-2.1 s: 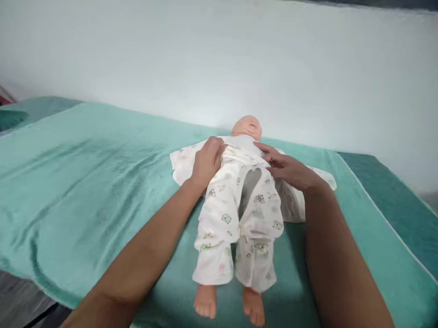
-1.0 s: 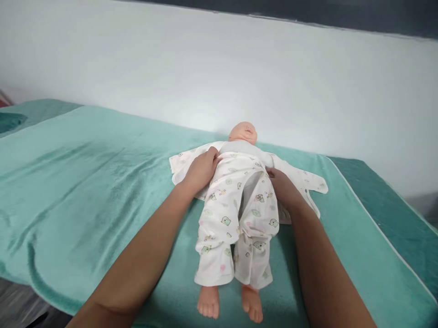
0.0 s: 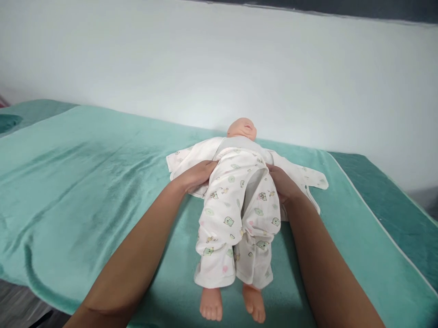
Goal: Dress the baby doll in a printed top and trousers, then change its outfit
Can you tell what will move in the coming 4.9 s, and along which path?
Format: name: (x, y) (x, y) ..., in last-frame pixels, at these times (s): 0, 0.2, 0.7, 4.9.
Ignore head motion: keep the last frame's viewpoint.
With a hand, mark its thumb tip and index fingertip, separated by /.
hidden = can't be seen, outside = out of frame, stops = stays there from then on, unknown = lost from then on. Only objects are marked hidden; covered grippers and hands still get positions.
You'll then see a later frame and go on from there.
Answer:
left hand: (227, 164)/(224, 173) (226, 157)/(229, 167) (222, 150)/(231, 160) (218, 160)/(221, 160)

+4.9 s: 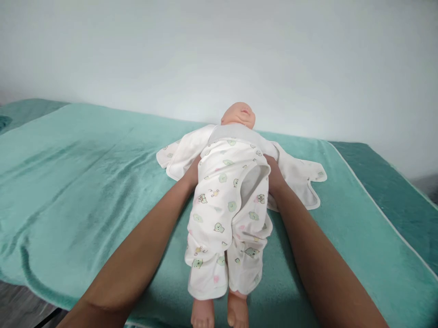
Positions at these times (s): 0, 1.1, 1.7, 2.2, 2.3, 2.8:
left hand: (213, 154)/(217, 153) (232, 153)/(225, 147) (238, 157)/(230, 153) (217, 135)/(211, 143) (215, 134)/(209, 142) (214, 136)/(213, 142)
right hand: (245, 163)/(249, 166) (246, 155)/(247, 147) (251, 156)/(253, 161) (244, 147)/(248, 157) (246, 146)/(250, 156) (247, 138)/(248, 145)

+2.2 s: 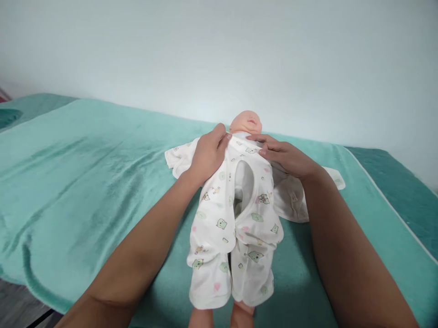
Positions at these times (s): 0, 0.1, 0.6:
right hand: (258, 150)/(261, 161) (261, 149)/(263, 160) (259, 140)/(260, 147)

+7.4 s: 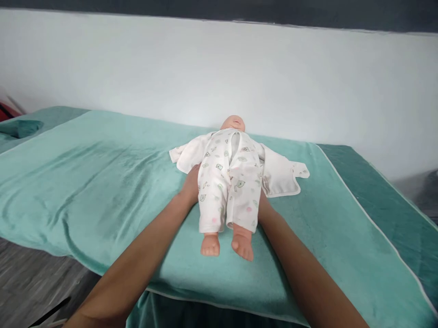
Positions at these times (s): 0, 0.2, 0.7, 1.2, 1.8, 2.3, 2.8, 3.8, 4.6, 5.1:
baby doll: (232, 155) (230, 164) stops
white printed baby trousers: (230, 179) (229, 182) (228, 192) (228, 192) (225, 193) (226, 200) (227, 199) (226, 209) stops
white printed baby top: (269, 165) (269, 165) (269, 165) (269, 165) (269, 165) (269, 165) (269, 165) (269, 165) (265, 176) (235, 167)
left hand: (214, 173)/(216, 170) (210, 177)/(209, 177) (199, 189)/(198, 195) (187, 209)/(194, 206) (198, 244)/(201, 243) (185, 269)/(194, 261) (224, 253)/(234, 243) (184, 205)/(193, 193) (182, 182)/(184, 183) (178, 172)/(172, 172)
right hand: (234, 186)/(231, 181) (238, 188)/(237, 178) (257, 205)/(253, 207) (266, 230)/(265, 223) (220, 248)/(214, 250) (238, 281)/(228, 276) (244, 260)/(240, 259) (262, 227)/(254, 215) (287, 192)/(293, 187) (254, 163)/(254, 161)

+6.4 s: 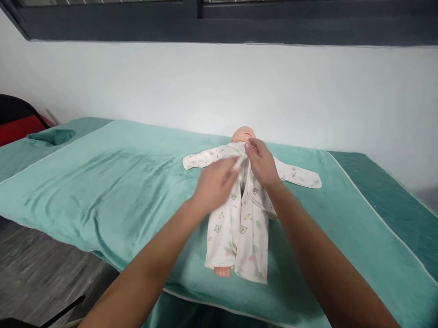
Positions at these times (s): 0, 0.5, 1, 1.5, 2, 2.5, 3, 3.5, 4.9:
left hand: (235, 168)/(235, 172) (233, 189)/(236, 187) (213, 176)/(215, 174) (178, 167)/(182, 157) (228, 146)/(232, 144) (245, 142)/(245, 145) (243, 141)/(246, 143) (245, 143)/(245, 143) (244, 152)/(244, 153)
right hand: (248, 142)/(247, 139) (230, 150)/(233, 146) (254, 142)/(252, 136) (252, 147)/(247, 144) (248, 148)/(258, 152) (255, 140)/(254, 145) (252, 139)/(248, 142) (248, 142)/(247, 144) (251, 160)/(252, 160)

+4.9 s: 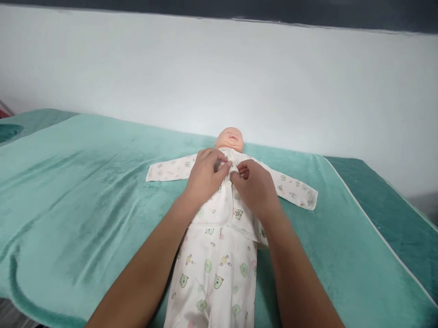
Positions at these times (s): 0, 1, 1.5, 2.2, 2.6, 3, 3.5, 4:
left hand: (227, 162)/(228, 164) (229, 162)/(228, 167) (233, 162)/(232, 172) (228, 163)/(234, 150) (227, 162)/(234, 152) (222, 156)/(228, 154) (229, 185)/(226, 189) (229, 183)/(225, 185)
right hand: (236, 173)/(238, 173) (235, 166)/(236, 165) (229, 171)/(232, 166) (236, 164)/(236, 155) (238, 163)/(230, 160) (249, 162)/(244, 163) (232, 194)/(239, 197) (239, 185)/(243, 192)

